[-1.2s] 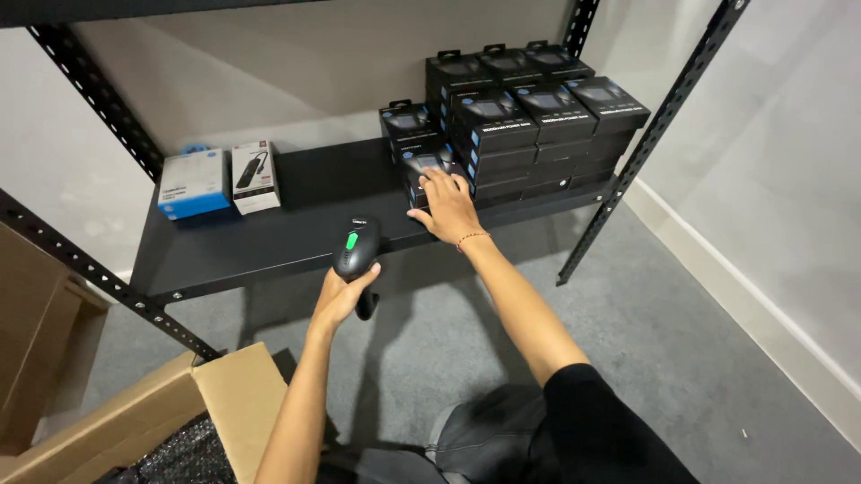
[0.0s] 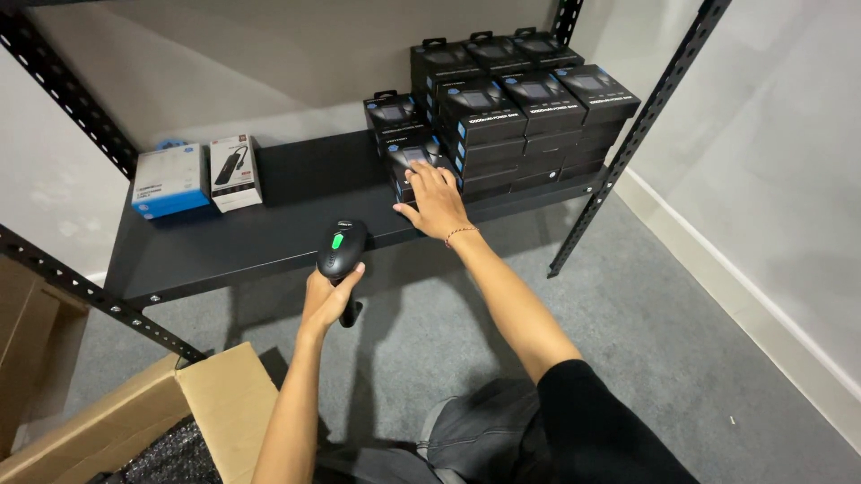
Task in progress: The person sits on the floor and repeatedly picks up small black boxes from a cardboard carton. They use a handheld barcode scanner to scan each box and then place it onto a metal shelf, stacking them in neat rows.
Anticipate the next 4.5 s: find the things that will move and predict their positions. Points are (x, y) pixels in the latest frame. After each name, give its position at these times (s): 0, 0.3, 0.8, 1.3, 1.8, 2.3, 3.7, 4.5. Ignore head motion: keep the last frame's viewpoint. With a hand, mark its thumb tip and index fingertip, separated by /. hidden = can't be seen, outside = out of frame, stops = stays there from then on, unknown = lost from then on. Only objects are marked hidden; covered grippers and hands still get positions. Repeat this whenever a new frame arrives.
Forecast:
black handheld barcode scanner: (340, 253) (344, 238) (413, 221) (409, 224) (337, 193) (330, 191) (374, 175) (343, 213)
black power bank box: (480, 108) (480, 108) (480, 108) (480, 107) (392, 82) (390, 100) stops
black power bank box: (445, 60) (445, 60) (445, 60) (445, 60) (445, 60) (445, 60) (470, 101) (411, 155)
left hand: (364, 265)/(349, 263) (365, 250)/(354, 255) (433, 245)/(424, 240) (430, 249)/(421, 242) (369, 209)/(369, 210) (356, 204)/(363, 209) (398, 193)/(398, 205) (374, 224)/(379, 235)
right hand: (394, 207)/(407, 175) (403, 199)/(410, 171) (468, 147)/(506, 122) (456, 139)/(506, 104) (379, 117)/(417, 79) (372, 126)/(404, 114) (420, 93)/(479, 67) (399, 184)/(435, 153)

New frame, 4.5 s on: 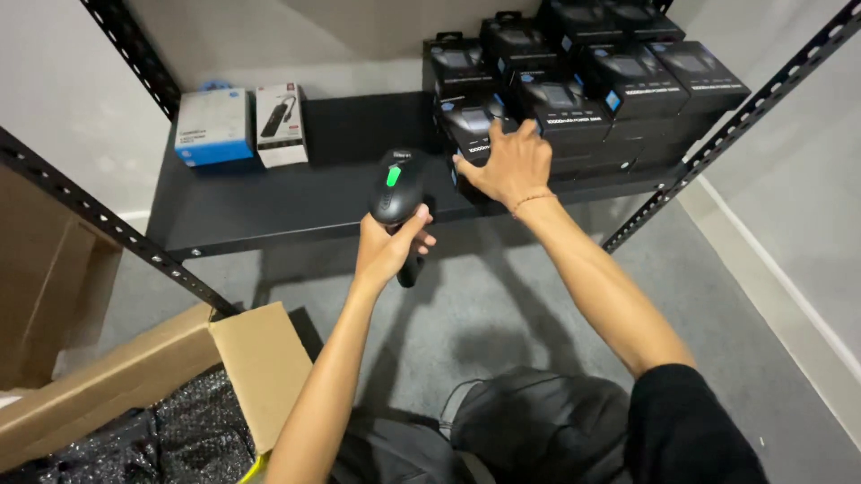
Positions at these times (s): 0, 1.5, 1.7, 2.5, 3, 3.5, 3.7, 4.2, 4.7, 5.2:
black handheld barcode scanner: (397, 188) (417, 188) (401, 176) (415, 190) (412, 177) (546, 155) (494, 150) (420, 185) (428, 194) (433, 222)
black power bank box: (478, 130) (506, 119) (506, 119) (506, 119) (506, 119) (506, 119) (506, 119) hidden hidden hidden
black power bank box: (635, 78) (632, 67) (552, 37) (471, 48) stops
black power bank box: (700, 74) (700, 74) (700, 74) (700, 74) (694, 70) (686, 66) (583, 76) (480, 103) (485, 107) (498, 111)
left hand: (430, 204)/(432, 216) (446, 207)/(429, 206) (429, 192)/(425, 189) (435, 212)/(423, 207) (442, 199)/(440, 207) (576, 186)/(562, 211) (527, 175)/(519, 203) (448, 208)/(444, 218) (455, 215)/(451, 230) (465, 244)/(461, 258)
right hand: (454, 159)/(496, 128) (606, 91)/(664, 70) (536, 77)/(583, 55) (477, 56)/(515, 46) (666, 92)/(725, 64) (651, 94)/(714, 61) (573, 109)/(608, 75) (462, 131)/(493, 104) (450, 141)/(495, 107) (506, 171)/(513, 170)

